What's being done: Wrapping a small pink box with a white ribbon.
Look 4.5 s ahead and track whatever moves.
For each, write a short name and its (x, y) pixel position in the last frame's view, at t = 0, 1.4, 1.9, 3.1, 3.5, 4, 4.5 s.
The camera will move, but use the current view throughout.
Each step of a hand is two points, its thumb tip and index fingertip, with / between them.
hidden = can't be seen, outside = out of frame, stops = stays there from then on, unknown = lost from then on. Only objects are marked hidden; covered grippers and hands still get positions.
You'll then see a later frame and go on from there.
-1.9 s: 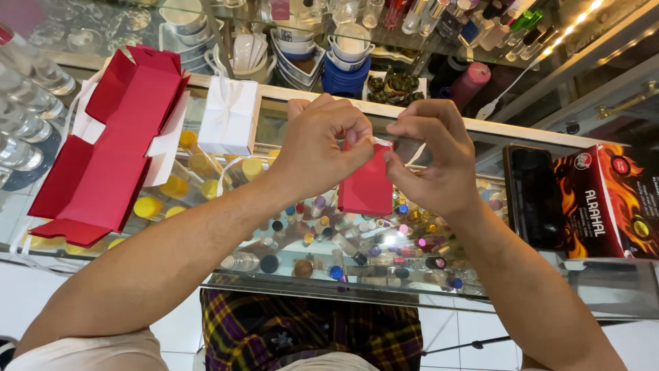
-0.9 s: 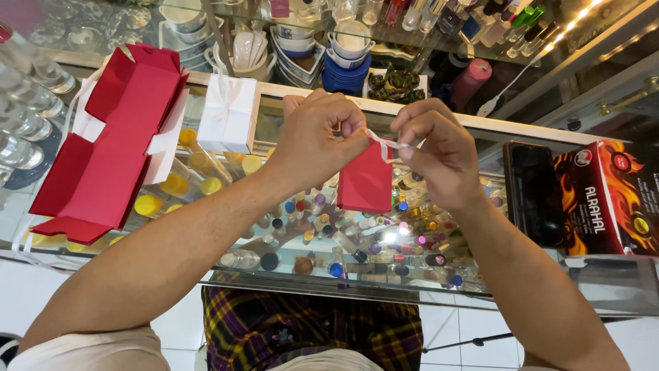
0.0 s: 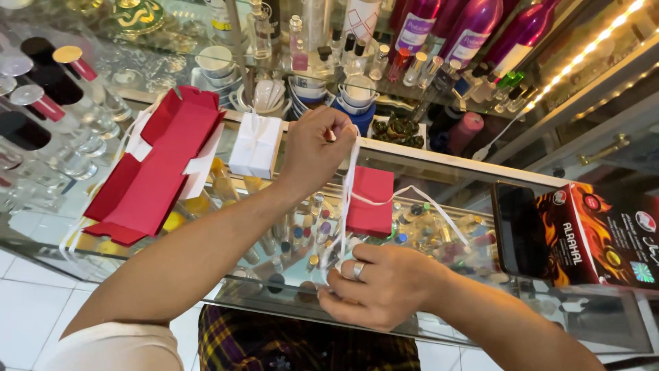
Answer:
small pink box: (370, 201) (370, 201) (370, 201) (366, 207) (373, 205) (392, 187) (373, 197)
white ribbon: (348, 194) (404, 152) (320, 221) stops
left hand: (350, 131)/(346, 138) (373, 152)/(382, 142) (351, 155)/(351, 152) (349, 172)/(347, 169) (349, 174)/(347, 172) (353, 195)/(354, 192) (347, 197)/(346, 192)
right hand: (334, 296)/(327, 290) (463, 136)/(454, 156) (423, 163)/(433, 169) (370, 243)/(348, 189) (374, 242)/(350, 193) (391, 223)/(373, 174) (377, 234)/(351, 184)

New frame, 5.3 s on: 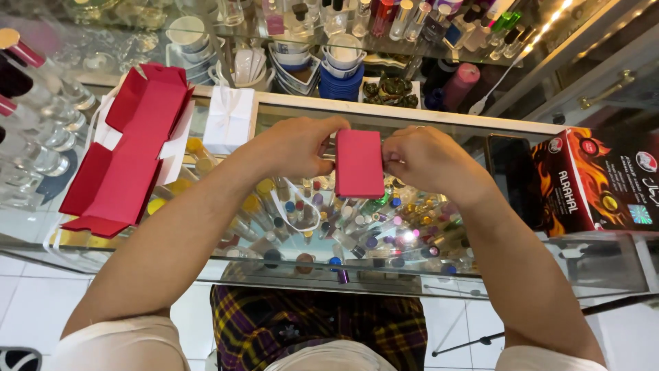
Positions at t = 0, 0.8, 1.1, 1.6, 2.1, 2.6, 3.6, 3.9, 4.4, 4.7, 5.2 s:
white ribbon: (302, 201) (300, 200) (299, 201) (300, 202) (298, 201) (302, 206) (297, 201) (318, 173) (330, 152) (351, 176) (356, 175)
left hand: (326, 169)/(343, 134) (347, 159)/(338, 148) (351, 157)/(343, 138) (329, 174)/(334, 147) (328, 170)/(337, 136) (339, 219)/(351, 122) (322, 163)/(332, 136) (320, 160)/(338, 168) (342, 154)/(346, 145) (360, 177)/(358, 176) (361, 176)/(355, 178)
right hand: (386, 170)/(394, 167) (394, 178)/(400, 176) (400, 184)/(395, 183) (401, 182)/(394, 180) (404, 186)/(395, 188) (389, 168)/(381, 149) (398, 199)/(404, 192) (399, 190)/(396, 185) (430, 167)/(416, 164) (392, 167)/(385, 159) (388, 136)/(374, 144)

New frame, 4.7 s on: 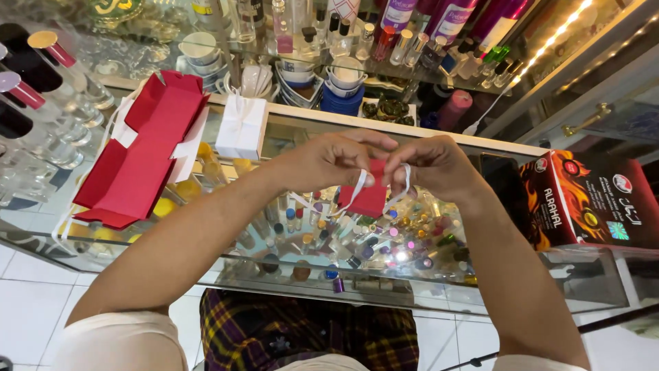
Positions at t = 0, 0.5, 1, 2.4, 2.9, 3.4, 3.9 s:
white ribbon: (360, 183) (365, 183) (372, 169) (365, 175) (386, 138) (390, 159) (388, 158)
left hand: (370, 184)/(368, 183) (370, 183)/(364, 185) (367, 172)/(362, 178) (364, 155)/(354, 163) (334, 130)/(324, 136) (372, 161)/(385, 143) (371, 164)/(381, 147)
right hand: (398, 177)/(392, 170) (396, 148)/(382, 156) (442, 126)/(419, 123) (378, 193)/(372, 189) (423, 156)/(415, 156) (389, 170)/(386, 168) (390, 169)/(386, 167)

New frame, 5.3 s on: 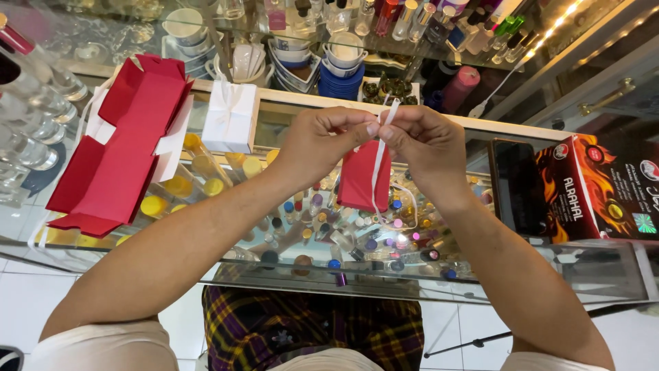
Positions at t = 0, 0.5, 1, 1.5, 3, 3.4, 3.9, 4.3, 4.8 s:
white ribbon: (379, 157) (382, 155) (376, 155) (377, 157) (365, 163) (366, 163) (368, 159) (367, 162) (364, 163)
left hand: (372, 133)/(375, 124) (373, 134)/(380, 125) (373, 134)/(381, 125) (372, 140)/(376, 121) (377, 141)/(375, 118) (375, 140)/(371, 128) (376, 136)/(375, 132) (377, 139)/(373, 141) (369, 144)/(367, 137)
right hand: (382, 127)/(387, 114) (387, 124)/(390, 116) (377, 126)/(382, 110) (378, 130)/(384, 121) (372, 143)/(385, 134) (372, 140)/(390, 138) (381, 133)/(380, 122) (383, 137)/(384, 130) (381, 128)/(383, 126)

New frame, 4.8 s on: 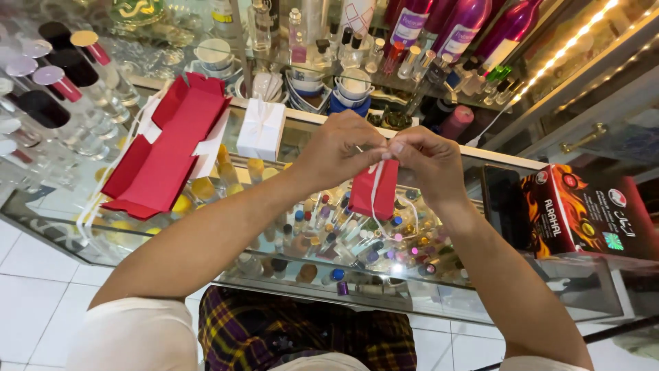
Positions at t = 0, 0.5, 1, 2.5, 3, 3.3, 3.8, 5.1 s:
small pink box: (374, 188) (374, 194) (376, 194) (372, 200) (374, 203) (374, 204) (377, 206) (376, 197)
white ribbon: (379, 172) (435, 126) (444, 111) (457, 126) (449, 106) (446, 118) (423, 105) (374, 164)
left hand: (386, 154)/(385, 149) (361, 210)/(383, 159) (356, 218)/(386, 163) (352, 226)/(383, 183) (349, 226)/(384, 187) (354, 231)/(385, 186) (359, 238)/(390, 187) (381, 139)/(382, 158)
right hand: (393, 144)/(395, 143) (475, 79)/(473, 78) (505, 36)/(507, 40) (544, 36)/(532, 37) (558, 17)/(535, 21) (579, 36)/(557, 43) (597, 40)/(571, 48) (440, 98)/(454, 109)

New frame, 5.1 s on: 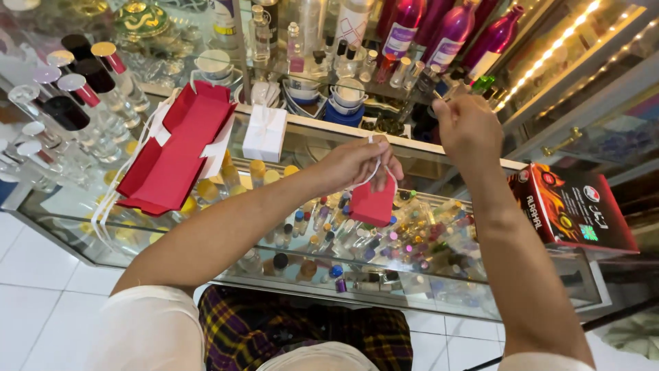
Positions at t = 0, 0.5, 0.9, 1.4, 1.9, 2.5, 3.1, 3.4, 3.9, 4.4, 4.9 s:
small pink box: (373, 199) (373, 199) (373, 199) (373, 199) (373, 199) (373, 199) (373, 199) (373, 199) (373, 199) (381, 193) (381, 187)
white ribbon: (376, 165) (381, 164) (394, 156) (383, 168) (384, 164) (390, 169) (402, 163) (399, 174) (385, 181) stops
left hand: (382, 141)/(384, 160) (387, 143)/(390, 164) (388, 144)/(386, 169) (386, 163)/(368, 155) (389, 168)/(367, 162) (392, 164)/(372, 172) (386, 142)/(366, 151) (352, 94)/(338, 128) (352, 136)/(343, 92) (377, 184)/(385, 153) (363, 183)/(372, 158)
right hand: (436, 103)/(449, 113) (397, 173)/(386, 147) (425, 167)/(423, 151) (398, 205)/(397, 198) (394, 197)/(395, 188) (395, 181)/(391, 159) (437, 165)/(423, 155) (423, 177)/(448, 181) (415, 187)/(415, 197) (409, 211)/(410, 203) (402, 203)/(407, 196)

